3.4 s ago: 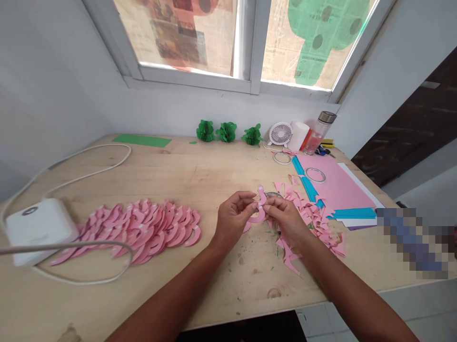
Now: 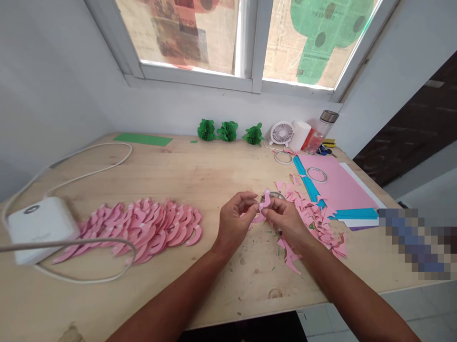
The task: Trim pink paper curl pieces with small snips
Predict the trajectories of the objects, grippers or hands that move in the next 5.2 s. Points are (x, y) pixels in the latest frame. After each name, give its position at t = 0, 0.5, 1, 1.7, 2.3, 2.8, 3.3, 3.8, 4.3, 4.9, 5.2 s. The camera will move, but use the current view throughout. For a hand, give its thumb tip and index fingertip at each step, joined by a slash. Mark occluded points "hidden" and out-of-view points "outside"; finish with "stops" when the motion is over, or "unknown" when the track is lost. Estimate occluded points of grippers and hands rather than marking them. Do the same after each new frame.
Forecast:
left hand: (260, 207)/(257, 199) (259, 205)/(255, 198) (261, 205)/(256, 196) (260, 204)/(257, 196) (261, 206)/(257, 196) (264, 209)/(261, 199) (257, 202)/(253, 194) (257, 201)/(254, 194) (260, 207)/(261, 209) (264, 208)/(265, 206) (266, 209)/(266, 206)
right hand: (261, 210)/(267, 214) (261, 210)/(267, 215) (261, 209)/(265, 214) (262, 210)/(264, 214) (267, 207)/(264, 204) (267, 208)/(266, 210) (267, 205)/(268, 209) (263, 208)/(264, 211) (270, 203)/(270, 204) (266, 205)/(265, 207) (267, 205)/(266, 208)

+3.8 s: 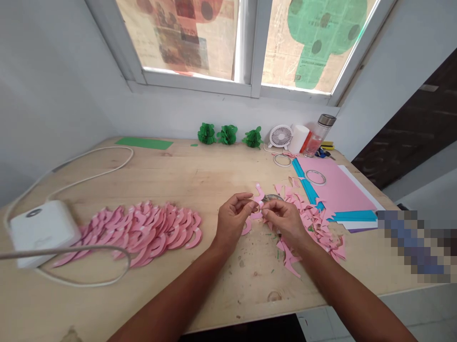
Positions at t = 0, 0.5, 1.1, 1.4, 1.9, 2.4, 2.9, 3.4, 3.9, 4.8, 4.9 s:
pink paper curl chain: (258, 204) (263, 202) (263, 202) (263, 203) (264, 203) (264, 203) (264, 203) (264, 203) (264, 202) (262, 196) (263, 196)
left hand: (256, 204)/(253, 197) (259, 210)/(260, 211) (263, 210)/(264, 208) (264, 211)/(265, 208) (266, 211)/(266, 207) (265, 212)/(264, 210) (263, 211)/(263, 211) (263, 210)/(264, 209) (264, 209)/(264, 205) (258, 213)/(267, 211) (258, 214)/(268, 211)
right hand: (262, 211)/(263, 214) (269, 205)/(269, 206) (265, 208)/(264, 210) (266, 208)/(265, 211) (267, 209)/(266, 211) (266, 209)/(265, 212) stops

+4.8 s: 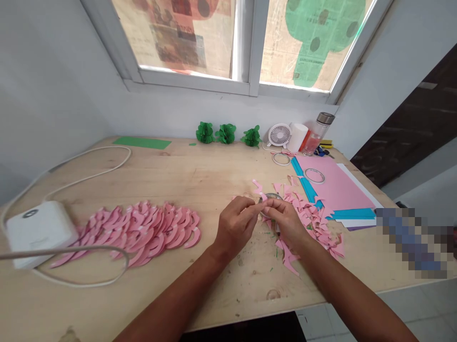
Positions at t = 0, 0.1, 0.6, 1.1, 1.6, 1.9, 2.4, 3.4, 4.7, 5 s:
pink paper curl chain: (260, 195) (261, 195) (259, 195) (268, 193) (263, 197) (264, 197) (266, 187) (261, 193) stops
left hand: (256, 212)/(266, 209) (257, 213)/(266, 210) (257, 213)/(265, 210) (257, 209)/(261, 210) (259, 211)/(261, 212) (260, 211)/(262, 210) (253, 205)/(255, 199) (258, 210)/(259, 214) stops

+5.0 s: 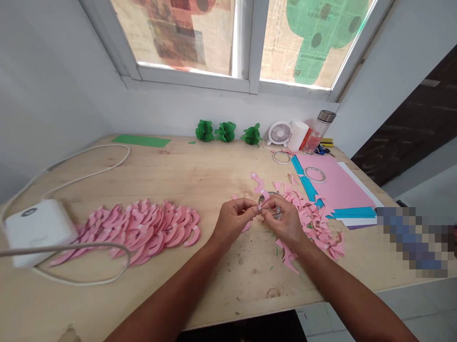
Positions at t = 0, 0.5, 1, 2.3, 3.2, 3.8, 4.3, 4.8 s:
pink paper curl chain: (261, 192) (261, 192) (261, 192) (260, 196) (260, 195) (262, 196) (259, 200) (256, 202)
left hand: (259, 210)/(260, 212) (260, 212)/(260, 213) (261, 212)/(260, 214) (260, 210)/(258, 213) (262, 210)/(259, 214) (261, 215)/(258, 222) (260, 206)/(256, 198) (258, 204)/(258, 201)
right hand: (265, 211)/(264, 215) (265, 212)/(263, 214) (265, 212)/(263, 214) (269, 203)/(268, 198) (264, 204)/(264, 207) (265, 203)/(265, 206) (263, 206)/(264, 211) (259, 211)/(261, 215)

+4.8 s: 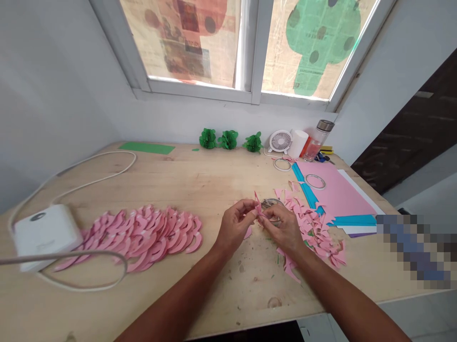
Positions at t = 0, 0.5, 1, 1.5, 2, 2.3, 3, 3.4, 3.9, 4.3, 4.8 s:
pink paper curl chain: (258, 209) (254, 211) (246, 214) (242, 216) (246, 219) (245, 219) (247, 219) (250, 218) (260, 223) (262, 226) (248, 215)
small metal snips: (270, 201) (270, 201) (270, 201) (273, 205) (276, 202) (291, 195) (284, 201) (284, 200) (285, 197) (286, 195) (284, 198)
thin white tape roll: (268, 209) (268, 209) (268, 209) (268, 209) (268, 209) (268, 209) (268, 209) (273, 210) (276, 211) (274, 210) (261, 202)
left hand: (259, 211)/(260, 208) (256, 212)/(258, 207) (251, 206)/(249, 199) (246, 206)/(245, 205) (252, 214)/(252, 211) (251, 216)/(251, 211) (256, 205)/(261, 208) (262, 212)/(257, 215) (270, 229)/(274, 224) (271, 231)/(277, 227) (262, 216)/(264, 217)
right hand: (261, 217)/(263, 222) (265, 212)/(264, 222) (266, 213)/(264, 221) (280, 210)/(280, 210) (277, 210)/(279, 207) (294, 194)/(293, 193) (283, 205)/(285, 206) (284, 206)/(281, 204) (281, 204)/(280, 205) (280, 202)/(278, 199) (278, 202)/(274, 200)

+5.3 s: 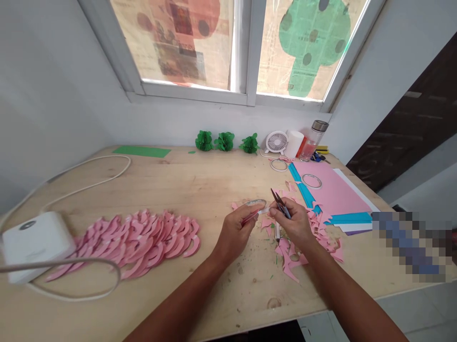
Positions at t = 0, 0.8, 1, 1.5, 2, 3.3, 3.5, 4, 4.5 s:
pink paper curl chain: (247, 218) (235, 208) (235, 207) (238, 209) (239, 210) (237, 209) (234, 208) (236, 208) (238, 208)
small metal snips: (280, 203) (268, 200) (265, 202) stops
left hand: (260, 218)/(268, 211) (247, 207)/(248, 201) (247, 207)/(248, 201) (251, 209)/(252, 203) (253, 209)/(253, 204) (251, 208)/(251, 203) (249, 206)/(248, 201) (251, 207)/(251, 202) (251, 208)/(252, 201)
right hand: (271, 211)/(271, 213) (270, 204)/(265, 210) (266, 206)/(263, 213) stops

